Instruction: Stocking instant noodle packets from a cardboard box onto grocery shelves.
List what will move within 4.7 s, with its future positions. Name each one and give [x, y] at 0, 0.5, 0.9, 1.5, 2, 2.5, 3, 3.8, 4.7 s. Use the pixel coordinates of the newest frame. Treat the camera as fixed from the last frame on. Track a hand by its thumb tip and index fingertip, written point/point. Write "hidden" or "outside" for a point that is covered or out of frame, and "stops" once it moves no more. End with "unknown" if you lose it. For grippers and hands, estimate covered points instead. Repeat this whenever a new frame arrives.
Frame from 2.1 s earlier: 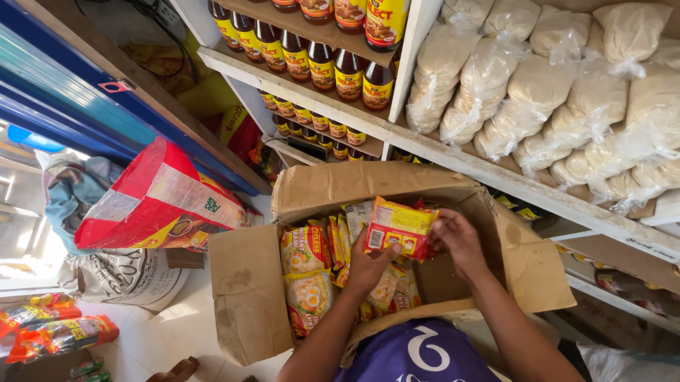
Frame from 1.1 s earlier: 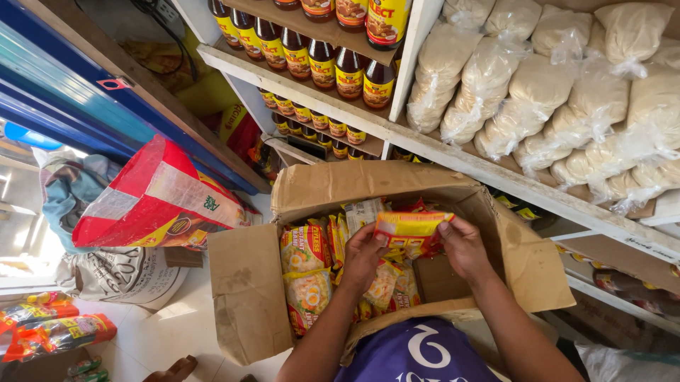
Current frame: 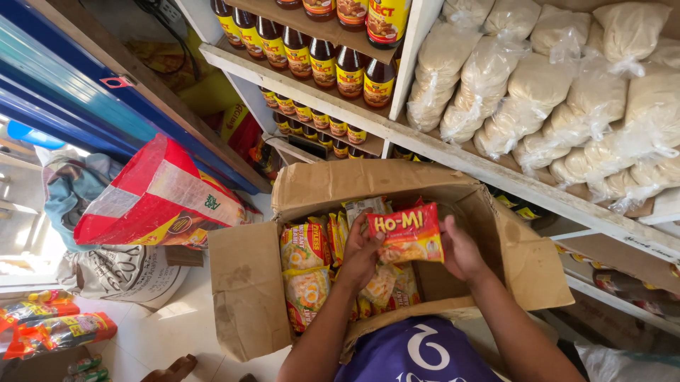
red Ho-Mi noodle packet: [406, 233] [413, 221] [411, 226] [417, 222] [496, 155] hidden hidden hidden hidden
left hand: [382, 232]/[372, 211] [385, 233]/[383, 216] [384, 233]/[382, 237] [390, 229]/[392, 220] [443, 158]/[442, 149] unknown
right hand: [452, 217]/[422, 222] [436, 221]/[433, 215] [432, 224]/[432, 219] [443, 228]/[441, 222] [546, 175]/[554, 162] unknown

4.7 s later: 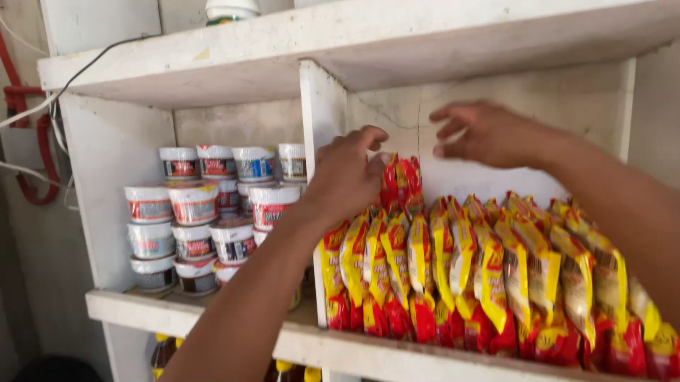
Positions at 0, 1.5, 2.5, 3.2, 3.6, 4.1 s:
left hand: [381, 160]/[384, 139] outside outside outside outside outside
right hand: [446, 151]/[433, 121] outside outside outside outside outside

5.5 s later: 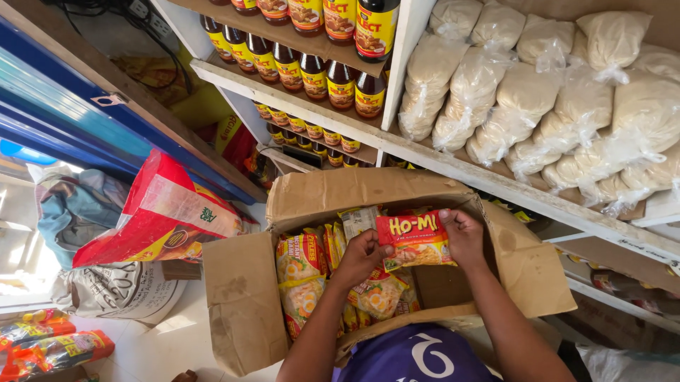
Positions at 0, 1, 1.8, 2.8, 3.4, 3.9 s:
red Ho-Mi noodle packet: [415, 240] [394, 232] [407, 223] [405, 232] [407, 237] [400, 237]
left hand: [392, 249]/[382, 246] [384, 242]/[383, 230] [379, 236]/[385, 231] [377, 236]/[378, 223] [377, 229]/[385, 239] [386, 240]/[394, 251]
right hand: [442, 212]/[440, 221] [462, 220]/[423, 232] [440, 217]/[436, 217] [434, 226]/[436, 216] [440, 216]/[437, 215] [407, 270]/[414, 230]

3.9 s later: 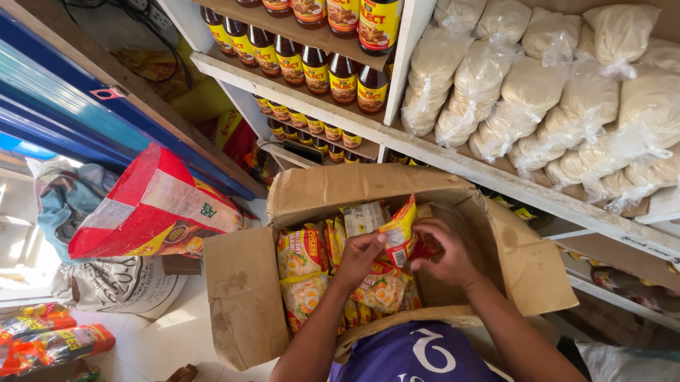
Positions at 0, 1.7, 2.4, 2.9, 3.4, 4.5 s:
red Ho-Mi noodle packet: [399, 233] [408, 239] [556, 167] hidden hidden hidden
left hand: [386, 236]/[394, 248] [381, 240]/[380, 246] unknown
right hand: [407, 267]/[414, 226] [427, 231]/[429, 229] unknown

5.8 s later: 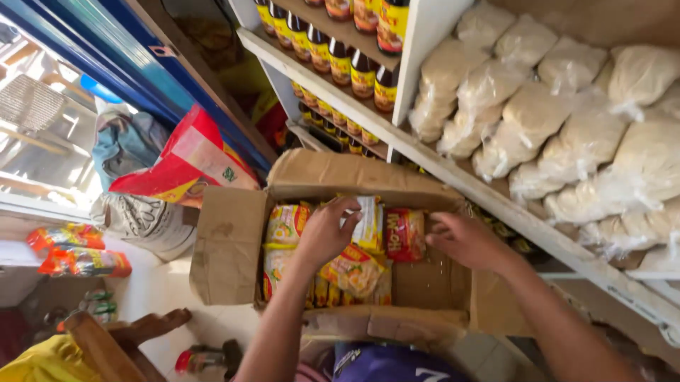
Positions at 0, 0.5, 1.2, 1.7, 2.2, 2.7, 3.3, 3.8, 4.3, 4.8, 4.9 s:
red Ho-Mi noodle packet: [405, 235] [392, 249] [361, 258] [371, 255] [409, 253] [448, 237] [440, 241] [432, 252] [431, 241] [417, 226] [416, 228]
left hand: [359, 217]/[358, 211] [382, 317]/[385, 310] [382, 277]/[375, 258] [368, 257]/[372, 262] [381, 246]/[394, 253] [380, 228]/[386, 249] [382, 224]/[390, 246] [377, 227]/[386, 239] [434, 270]/[413, 227] [399, 243]/[393, 226] [399, 238]/[395, 228]
right hand: [432, 240]/[432, 222] [398, 234]/[405, 218] [414, 251]/[424, 227] [434, 232]/[422, 234] [451, 223]/[443, 233] [448, 229]/[439, 237] [453, 226]/[444, 244] [450, 228]/[443, 245] [446, 234]/[432, 246] [430, 233]/[435, 221] [433, 234]/[432, 229]

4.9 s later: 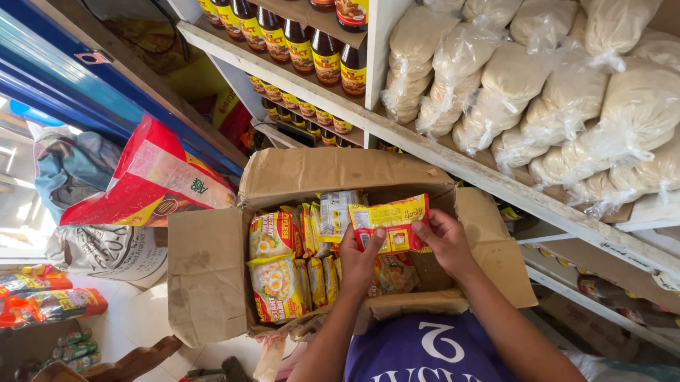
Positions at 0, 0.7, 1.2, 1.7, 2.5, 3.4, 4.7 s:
red Ho-Mi noodle packet: [390, 225] [396, 233] [387, 227] [391, 226] [384, 221] [392, 230] outside
left hand: [381, 233]/[375, 223] [390, 240]/[389, 221] [375, 237]/[378, 224] [363, 230]/[352, 208] [370, 240]/[368, 219] [368, 244]/[376, 221] [599, 124]/outside
right hand: [415, 224]/[413, 219] [425, 229]/[409, 228] [429, 224]/[424, 220] [413, 236]/[412, 207] [432, 224]/[427, 195] [426, 224]/[417, 217] outside

